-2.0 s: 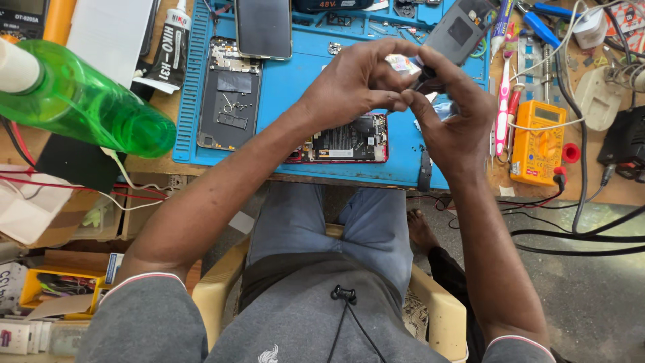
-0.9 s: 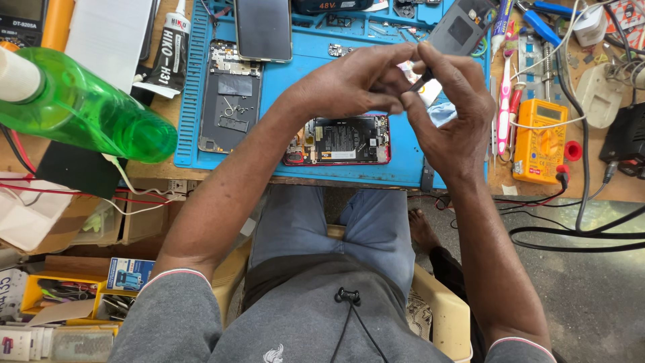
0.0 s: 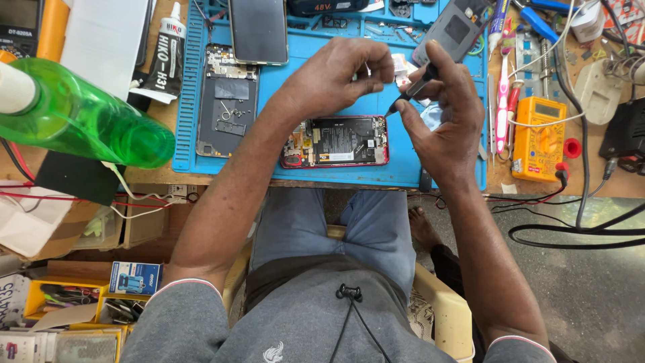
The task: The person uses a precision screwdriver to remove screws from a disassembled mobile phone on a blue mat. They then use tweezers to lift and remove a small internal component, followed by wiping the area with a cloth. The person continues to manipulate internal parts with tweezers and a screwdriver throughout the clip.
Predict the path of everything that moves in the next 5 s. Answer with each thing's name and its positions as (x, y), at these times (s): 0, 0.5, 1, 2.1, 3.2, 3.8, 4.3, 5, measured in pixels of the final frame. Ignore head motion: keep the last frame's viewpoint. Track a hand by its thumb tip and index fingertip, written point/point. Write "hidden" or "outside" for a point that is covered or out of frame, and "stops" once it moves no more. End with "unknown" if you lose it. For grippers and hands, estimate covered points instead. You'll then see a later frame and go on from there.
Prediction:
precision screwdriver: (413, 89) (438, 76) (499, 110) (513, 194) (508, 190) (502, 101) (495, 100) (492, 138)
light blue cloth: (431, 117) (431, 117) (431, 117) (431, 117) (431, 117) (431, 117) (453, 117) (454, 115)
left hand: (383, 88)/(385, 76) (379, 115)/(378, 106) (372, 121)/(374, 117) (383, 132)/(385, 134) (369, 128)/(365, 127) (358, 129)/(358, 125) (335, 139)/(344, 133) (347, 176)/(353, 138)
right hand: (397, 110)/(431, 51) (418, 95)/(494, 35) (487, 113)/(575, 82) (501, 199)/(579, 189) (496, 194)/(578, 179) (492, 116)/(506, 81) (464, 113)/(465, 104) (495, 149)/(498, 139)

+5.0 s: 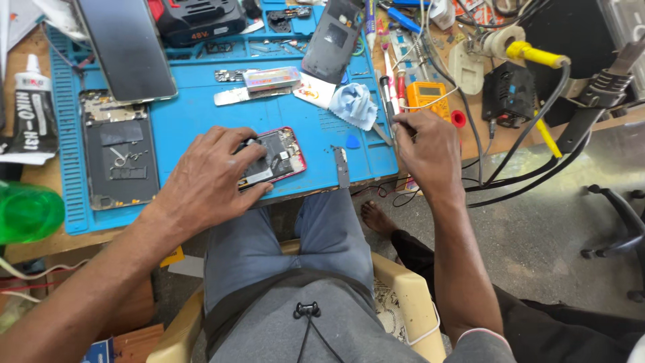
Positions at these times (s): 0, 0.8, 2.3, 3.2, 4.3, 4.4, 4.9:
curved metal tweezers: (381, 132) (379, 116) (280, 170) (279, 169) (280, 170) (281, 169) (341, 135)
light blue cloth: (354, 105) (376, 96) stops
small circuit board: (293, 149) (293, 149) (293, 149) (293, 149) (289, 150) (288, 150) (286, 118)
left hand: (265, 187)/(261, 149) (268, 189)/(259, 151) (270, 190)/(260, 154) (270, 189)/(260, 153) (270, 190)/(259, 152) (269, 190)/(258, 152) (263, 155)/(257, 132)
right hand: (396, 127)/(397, 118) (422, 115)/(421, 79) (321, 177)/(306, 157) (318, 174)/(308, 157) (319, 172)/(305, 155) (319, 171)/(305, 153) (359, 136)/(351, 114)

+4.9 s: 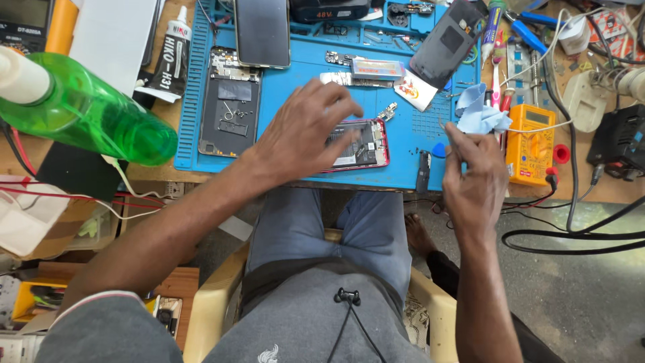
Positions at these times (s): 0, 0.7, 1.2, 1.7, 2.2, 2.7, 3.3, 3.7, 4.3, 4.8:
curved metal tweezers: (453, 143) (466, 138) (457, 138) stops
light blue cloth: (481, 113) (481, 113) (471, 111) (488, 103) (382, 128) (380, 128) (381, 134) (428, 139) (463, 148) (408, 116)
small circuit board: (387, 113) (394, 109) (392, 109) (390, 110) (388, 111) (388, 111) (388, 111) (388, 111) (387, 119) (360, 131)
left hand: (353, 142)/(355, 120) (383, 106)/(376, 102) (388, 106)/(387, 88) (383, 104)/(380, 94) (354, 160)/(356, 119) (349, 173)/(354, 125) (347, 174)/(354, 124) (360, 149)/(357, 114) (387, 123)/(390, 113) (346, 132)/(361, 125)
right hand: (447, 150)/(446, 126) (455, 152)/(464, 136) (489, 122)/(490, 116) (495, 117)/(503, 105) (375, 154)/(376, 128) (365, 158)/(374, 127) (364, 159)/(377, 127) (418, 163)/(418, 151) (448, 161)/(459, 144) (412, 130)/(412, 114)

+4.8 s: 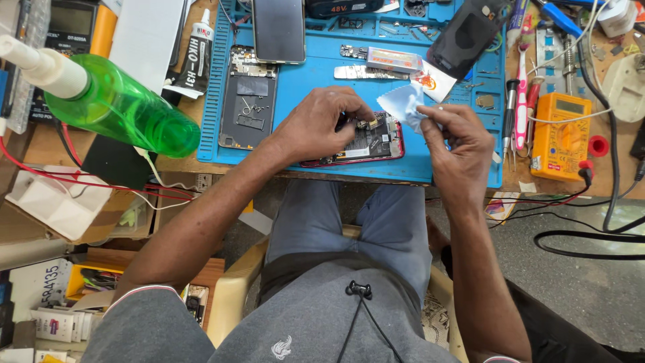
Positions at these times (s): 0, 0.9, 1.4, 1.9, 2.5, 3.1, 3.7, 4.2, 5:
light blue cloth: (404, 104) (462, 73) (446, 69) stops
crumpled white tissue: hidden (415, 85) (415, 85) (415, 85) (409, 96) (401, 114) (405, 107) (374, 119) (388, 96)
small circuit board: (367, 123) (381, 120) (380, 117) (370, 114) (373, 113) (378, 114) (377, 114) (364, 110) (375, 109)
left hand: (354, 124)/(369, 117) (361, 125)/(366, 105) (352, 115)/(364, 95) (361, 93)/(369, 87) (362, 105)/(368, 98) (354, 126)/(369, 121) (367, 107)/(366, 102) stops
right hand: (422, 121)/(422, 104) (479, 91)/(483, 75) (412, 122)/(402, 105) (387, 128)/(377, 111) (426, 95)/(429, 92) (414, 105)/(415, 96) (415, 100)/(411, 92) (374, 113)/(381, 94) (401, 110)/(389, 98)

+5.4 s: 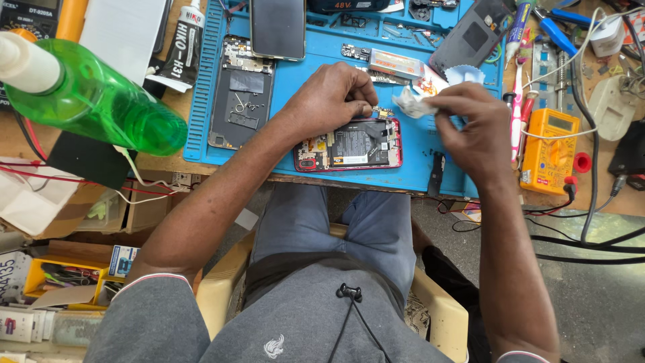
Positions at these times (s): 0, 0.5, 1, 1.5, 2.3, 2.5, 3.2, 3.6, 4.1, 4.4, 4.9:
light blue cloth: (465, 77) (465, 77) (465, 77) (465, 77) (465, 77) (465, 77) (429, 58) (392, 101) (428, 54) (499, 80) (399, 109)
crumpled white tissue: (413, 102) (454, 124) (434, 130) (484, 106) stops
small circuit board: (382, 113) (391, 102) (383, 111) (391, 106) (388, 105) (387, 108) (389, 108) (385, 106) (389, 109) (390, 113) (382, 105)
left hand: (369, 109)/(372, 103) (396, 82)/(389, 83) (390, 102)/(388, 95) (382, 104)/(392, 102) (383, 91)/(387, 88) (379, 90)/(386, 89) (380, 89)/(386, 90) (381, 93)/(388, 92) (384, 93)/(390, 89) (382, 101)/(393, 92) (379, 134)/(397, 104)
right hand: (438, 113)/(428, 103) (469, 117)/(468, 106) (441, 128)/(438, 116) (525, 113)/(544, 80) outside outside (476, 71)/(469, 59) (391, 103)/(399, 84) (459, 71)/(467, 54) (522, 118)/(539, 96) (398, 156)/(393, 138)

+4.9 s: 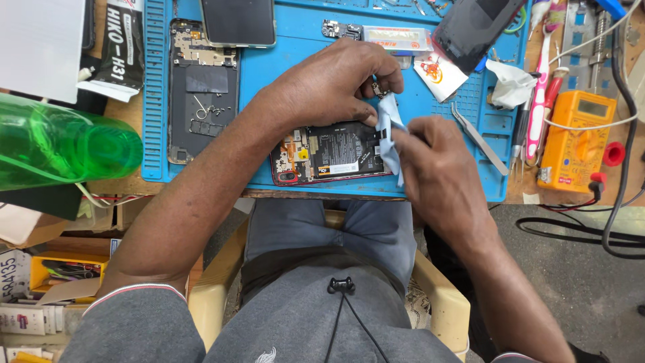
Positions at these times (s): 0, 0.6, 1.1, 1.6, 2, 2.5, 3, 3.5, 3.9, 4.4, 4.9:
curved metal tweezers: (480, 140) (480, 140) (480, 140) (480, 140) (480, 140) (480, 140) (480, 140) (443, 141) (412, 142) (409, 139) (412, 149)
light blue cloth: (390, 136) (462, 151) (392, 134) (470, 129) (510, 126) (519, 133) (405, 132) (409, 133) (403, 136) stops
small circuit board: (378, 89) (384, 97) (384, 92) (384, 95) (387, 101) (383, 103) hidden hidden hidden (383, 100) (380, 93)
left hand: (375, 125)/(398, 88) (376, 127)/(394, 89) (376, 122)/(398, 84) (376, 116)/(396, 87) (379, 88)/(388, 75) (374, 90)/(374, 82) (395, 101)/(397, 92) (388, 120)/(389, 114) (400, 98)/(397, 86) (383, 116)/(391, 98) (369, 127)/(385, 89)
right hand: (398, 156)/(392, 134) (480, 176)/(472, 149) (406, 165)/(389, 132) (499, 141)/(503, 138) (535, 138)/(536, 128) (542, 143)/(543, 131) (461, 134)/(471, 112) (481, 149)/(482, 129) (427, 159)/(419, 136) (423, 160)/(413, 137) (427, 171)/(419, 150)

